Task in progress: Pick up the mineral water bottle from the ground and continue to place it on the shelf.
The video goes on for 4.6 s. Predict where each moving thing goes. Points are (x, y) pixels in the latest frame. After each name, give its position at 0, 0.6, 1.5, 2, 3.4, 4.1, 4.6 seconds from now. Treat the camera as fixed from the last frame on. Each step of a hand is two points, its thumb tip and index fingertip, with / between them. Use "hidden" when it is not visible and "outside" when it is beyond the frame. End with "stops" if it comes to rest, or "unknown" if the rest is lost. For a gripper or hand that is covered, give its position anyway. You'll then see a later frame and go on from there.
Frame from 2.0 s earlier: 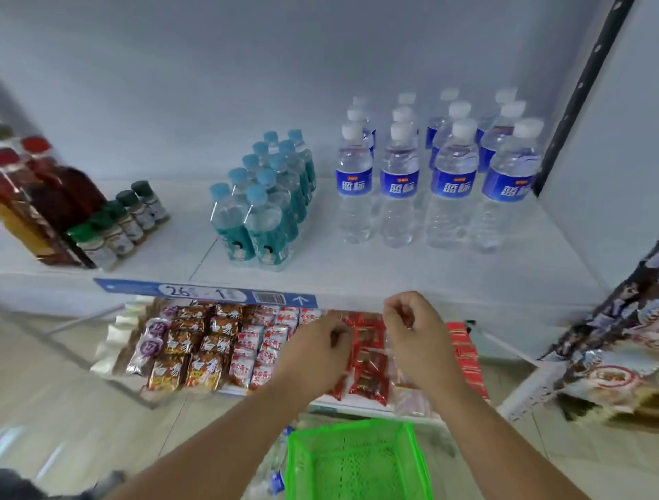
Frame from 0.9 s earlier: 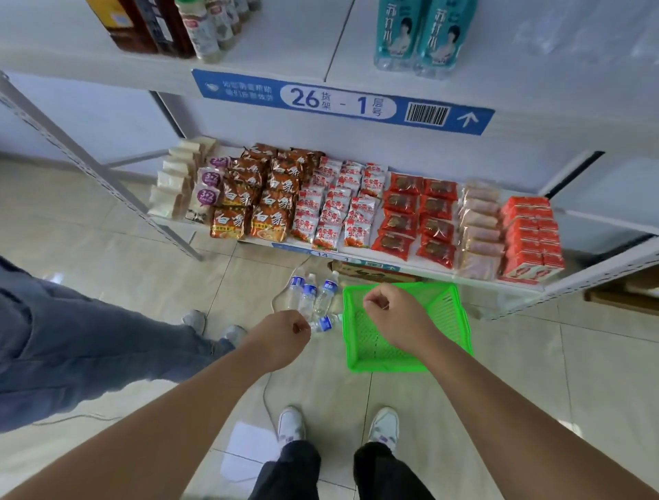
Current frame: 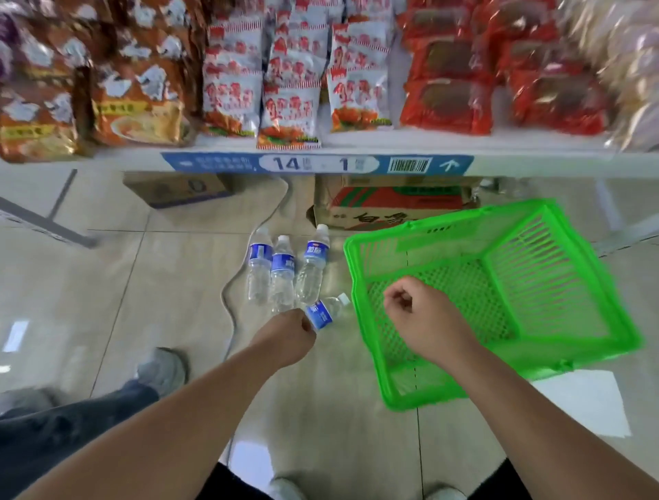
clear water bottle with blue label: (317, 315) (313, 322) (288, 337) (355, 299) hidden hidden hidden
left hand: (305, 328)/(305, 337) (299, 337)/(287, 322) (297, 346)/(269, 353) (367, 337)/(349, 327) unknown
right hand: (387, 301)/(385, 303) (379, 317)/(381, 310) (356, 304)/(359, 311) (373, 238)/(366, 250) unknown

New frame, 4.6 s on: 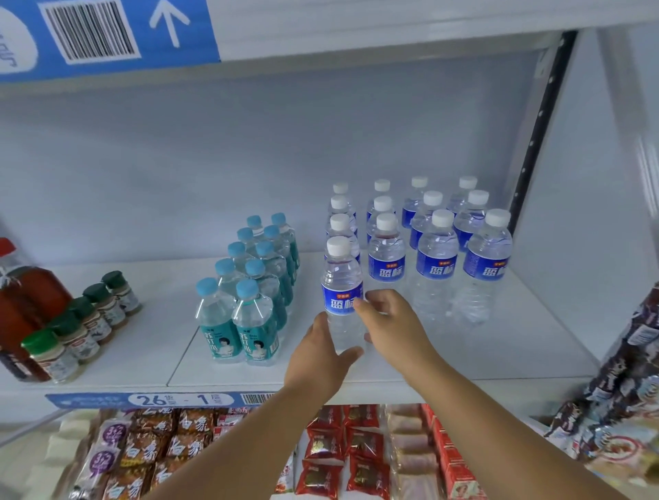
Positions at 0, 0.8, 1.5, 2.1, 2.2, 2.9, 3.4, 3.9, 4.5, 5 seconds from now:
clear water bottle with blue label: outside outside outside outside outside outside outside outside outside (176, 479)
left hand: (359, 345)/(333, 312) (287, 409)/(289, 405) outside outside outside unknown
right hand: (355, 296)/(364, 294) (297, 368)/(296, 371) outside outside outside outside outside outside outside (22, 495)/outside

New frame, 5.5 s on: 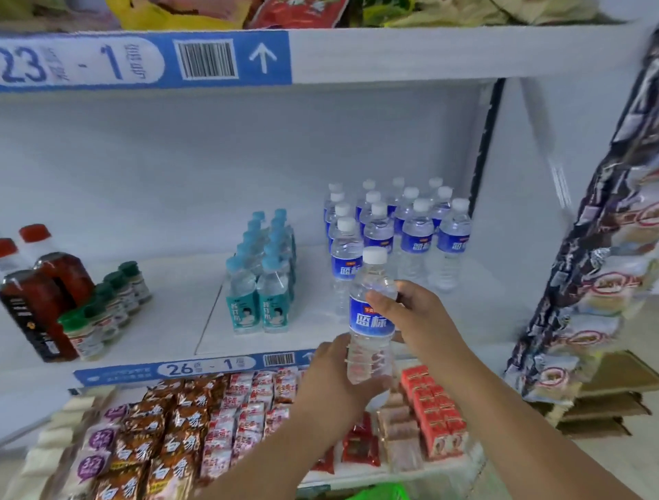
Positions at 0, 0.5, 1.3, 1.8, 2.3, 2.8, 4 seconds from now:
clear water bottle with blue label: (372, 320) (392, 276) (385, 266) (400, 267) stops
left hand: (393, 377)/(370, 337) (417, 304)/(391, 282) (399, 328)/(391, 319) (306, 420)/(308, 426) outside outside outside
right hand: (368, 290)/(368, 293) (403, 254)/(400, 248) (399, 257)/(407, 254) (322, 388)/(322, 396) outside outside outside

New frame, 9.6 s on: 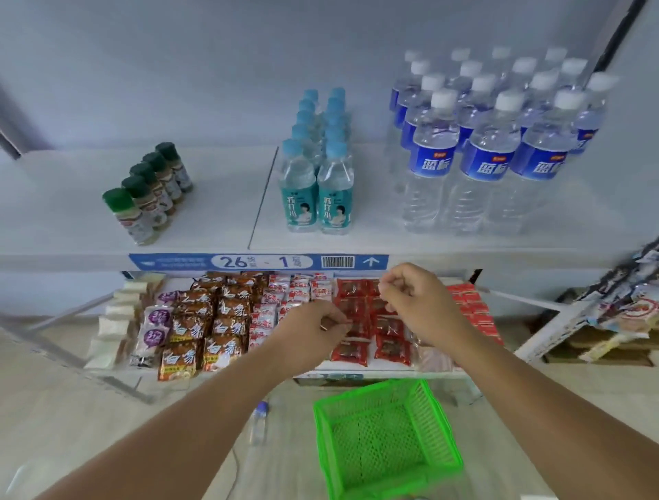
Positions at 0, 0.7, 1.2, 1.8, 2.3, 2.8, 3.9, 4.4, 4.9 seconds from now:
clear water bottle with blue label: (259, 421) (259, 421) (259, 421) (251, 422) (259, 422) (271, 423) (279, 444) (280, 426) (279, 417)
left hand: (343, 323)/(346, 322) (202, 394)/(205, 394) (239, 424)/(240, 429) (250, 442)/(244, 438) (261, 437)/(246, 430) (274, 439)/(267, 444) (278, 457)/(266, 458) (274, 457)/(262, 441) (280, 436)/(280, 427)
right hand: (379, 285)/(378, 284) (241, 369)/(242, 373) (272, 398)/(271, 402) (284, 416)/(284, 419) (291, 421)/(290, 423) (294, 424)/(294, 426) (292, 424)/(293, 429) (287, 402)/(285, 411) (277, 397)/(276, 395)

